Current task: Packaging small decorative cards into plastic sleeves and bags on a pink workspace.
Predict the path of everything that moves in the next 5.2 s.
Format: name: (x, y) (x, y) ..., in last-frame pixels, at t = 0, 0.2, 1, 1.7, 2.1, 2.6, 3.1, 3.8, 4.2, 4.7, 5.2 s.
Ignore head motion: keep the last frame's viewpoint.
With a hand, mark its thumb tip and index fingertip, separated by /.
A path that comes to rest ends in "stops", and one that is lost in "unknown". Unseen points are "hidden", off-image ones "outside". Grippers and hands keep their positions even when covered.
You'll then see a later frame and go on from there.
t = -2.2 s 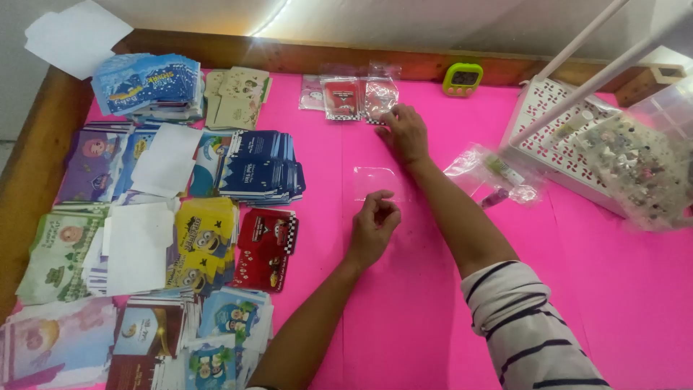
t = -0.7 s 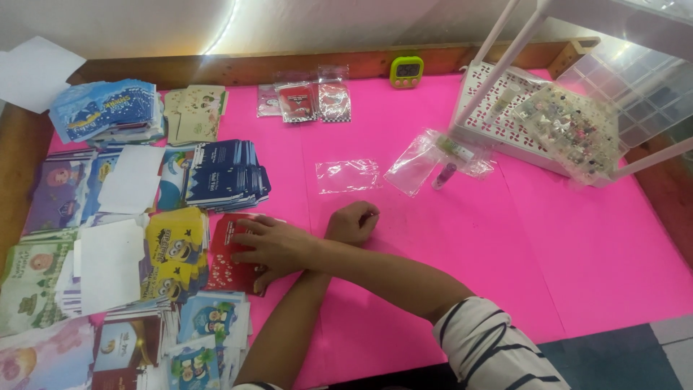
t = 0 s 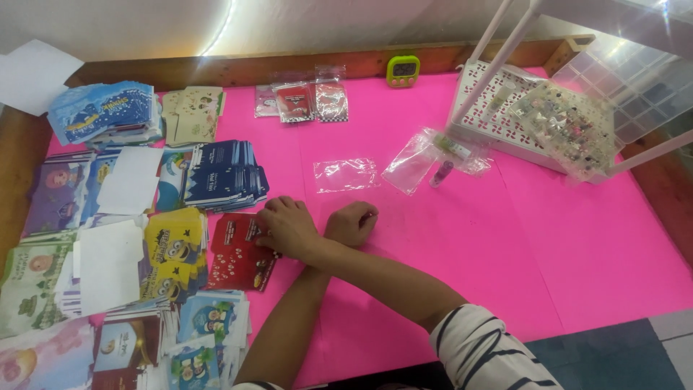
red Cars-print envelope card: (247, 251) (257, 249) (337, 182) (362, 191) (364, 197) (370, 197) stops
purple glue stick: (442, 173) (442, 173) (442, 173) (442, 173) (442, 173) (443, 173) (398, 199) (380, 217) (381, 219) (391, 213) (406, 197)
left hand: (375, 219)/(375, 213) (375, 218)/(375, 213) (361, 206)/(361, 207) (343, 197)/(319, 170) (347, 202)/(323, 170) (355, 209)/(353, 189) (368, 230)/(365, 189) (369, 232)/(364, 188) (372, 234)/(365, 189) (369, 237)/(366, 192) (368, 236)/(367, 196)
right hand: (257, 245)/(266, 228) (264, 228)/(260, 216) (362, 182)/(378, 169) (369, 220)/(372, 224) (413, 187)/(430, 180) (426, 176)/(450, 163) (398, 207)/(402, 179) (373, 226)/(382, 207) (372, 229)/(374, 213) (384, 225)/(387, 207) (398, 203)/(408, 187)

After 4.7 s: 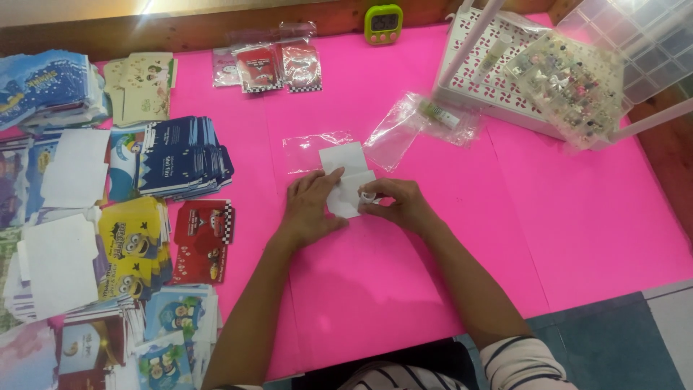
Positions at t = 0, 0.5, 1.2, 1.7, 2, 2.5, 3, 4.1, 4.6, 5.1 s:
purple glue stick: (367, 197) (384, 178) (382, 167) (384, 179) (384, 184) (423, 146) (445, 149) (430, 150) stops
left hand: (346, 222)/(341, 172) (345, 221)/(343, 177) (342, 221)/(345, 180) (341, 220)/(346, 183) (344, 217)/(346, 185) (352, 214)/(345, 189) (353, 220)/(347, 191) (340, 207)/(334, 210) (344, 215)/(336, 215) (343, 212)/(337, 213)
right hand: (360, 210)/(363, 191) (375, 185)/(386, 167) (375, 170)/(384, 159) (377, 185)/(381, 170) (376, 192)/(381, 177) (425, 150)/(433, 148) (429, 153)/(465, 128) (386, 190)/(384, 185) (377, 192)/(373, 180) (377, 190)/(372, 175)

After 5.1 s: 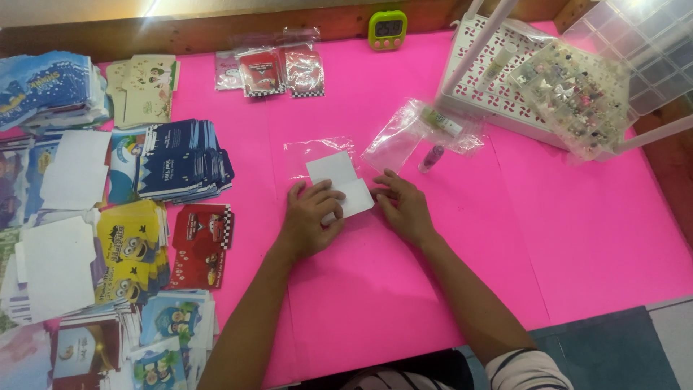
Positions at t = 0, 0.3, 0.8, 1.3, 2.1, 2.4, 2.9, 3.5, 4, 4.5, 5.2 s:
red Cars-print envelope card: (339, 185) (339, 186) (339, 187) (338, 188) (338, 187) (337, 185) (336, 183) (337, 183) (337, 184) (337, 186) (335, 200)
left hand: (343, 219)/(337, 220) (343, 222)/(337, 222) (343, 222)/(337, 223) (343, 224)/(337, 222) (343, 222)/(337, 221) (339, 216)/(340, 209) (341, 217)/(353, 213) (349, 212)/(357, 213) (342, 217)/(349, 219) (331, 208)/(325, 219) (319, 193)/(308, 177)
right hand: (378, 197)/(373, 183) (377, 200)/(371, 183) (370, 194)/(362, 188) (362, 186)/(361, 182) (365, 207)/(362, 184) (365, 207)/(367, 189) (361, 211)/(368, 196) (365, 204)/(368, 194) (362, 214)/(370, 196) (362, 213)/(367, 195) (363, 220)/(357, 202)

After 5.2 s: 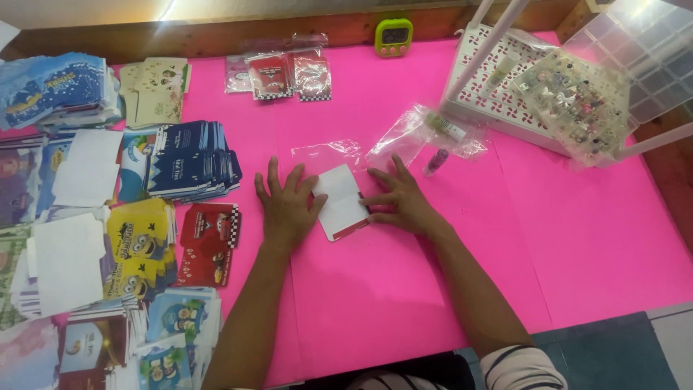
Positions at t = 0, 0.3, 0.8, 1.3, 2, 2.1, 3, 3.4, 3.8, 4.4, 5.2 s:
red Cars-print envelope card: (340, 202) (345, 209) (348, 214) (347, 215) (347, 219) (347, 210) (279, 170) (286, 174) (305, 176) (309, 182) (335, 196)
clear plastic sleeve: (324, 157) (324, 157) (324, 157) (324, 157) (324, 157) (324, 157) (332, 193) (341, 222) (352, 202) (350, 192) (361, 261)
left hand: (325, 194)/(314, 178) (334, 207)/(329, 190) (347, 232)/(340, 221) (348, 222)/(341, 206) (340, 210)/(338, 200) (337, 202)/(337, 196) (271, 181)/(274, 173) (290, 183)/(288, 173) (308, 185)/(310, 177) (310, 183)/(311, 186) (325, 193)/(336, 197)
right hand: (368, 221)/(362, 203) (368, 220)/(362, 202) (367, 218)/(368, 198) (365, 222)/(371, 209) (364, 218)/(365, 199) (364, 202)/(370, 199) (350, 206)/(356, 191) (337, 228)/(333, 196) (367, 195)/(367, 192) (356, 221)/(358, 177) (381, 221)/(376, 218)

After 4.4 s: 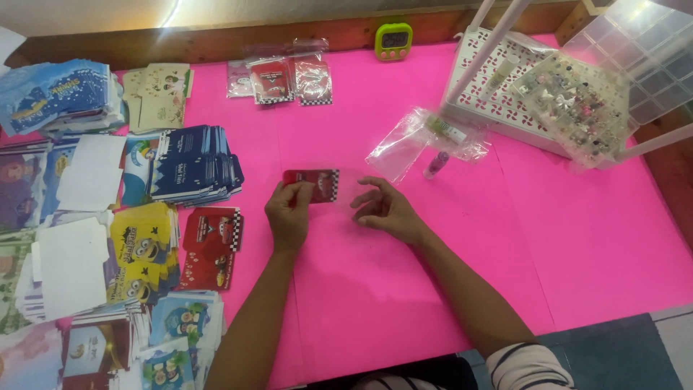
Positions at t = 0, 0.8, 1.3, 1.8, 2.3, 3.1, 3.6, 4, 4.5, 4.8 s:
red Cars-print envelope card: (311, 185) (337, 199) (341, 209) (339, 207) (331, 191) (334, 204) (336, 211) (343, 197) (347, 201) (349, 205)
clear plastic sleeve: (352, 195) (363, 263) (380, 241) (371, 234) (367, 234) (370, 235) (374, 235) (364, 230) stops
left hand: (312, 186)/(313, 189) (326, 196)/(338, 200) (347, 213)/(343, 211) (346, 212)/(344, 211) (324, 195)/(331, 188) (328, 209)/(327, 179) (328, 215)/(335, 184) (324, 199)/(316, 171) (325, 202)/(326, 183) (327, 207)/(332, 186)
right hand: (358, 223)/(359, 180) (383, 223)/(378, 221) (363, 200)/(359, 190) (356, 215)/(352, 194) (353, 214)/(356, 205) (353, 214)/(355, 201) (359, 209)/(356, 205) (357, 201)/(353, 191) (359, 203)/(355, 187) (358, 205)/(354, 179)

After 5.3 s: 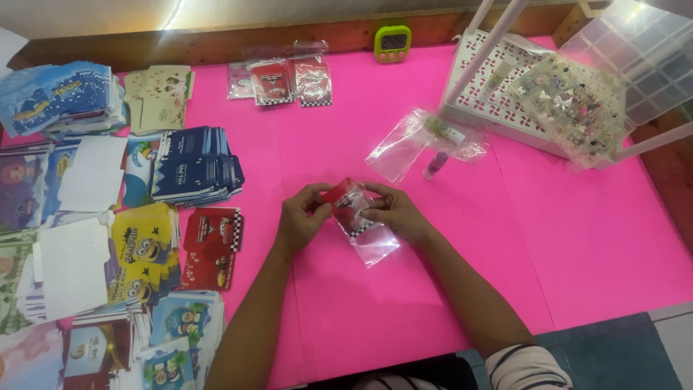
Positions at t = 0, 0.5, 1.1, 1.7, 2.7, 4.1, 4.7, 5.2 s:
red Cars-print envelope card: (351, 208) (362, 225) (368, 232) (368, 235) (343, 170) (304, 81) stops
clear plastic sleeve: (365, 227) (366, 227) (365, 228) (366, 231) (340, 167) (303, 76) stops
left hand: (327, 207)/(331, 189) (340, 204)/(347, 198) (352, 221)/(349, 209) (353, 227)/(355, 211) (298, 185)/(278, 164) (306, 185)/(296, 166) (304, 186)/(295, 167) (311, 188)/(314, 187)
right hand: (360, 217)/(356, 184) (360, 216)/(357, 185) (358, 214)/(357, 187) (357, 211)/(354, 188) (358, 185)/(359, 173) (285, 111)/(296, 117) (294, 124)/(296, 114) (296, 131)/(296, 127)

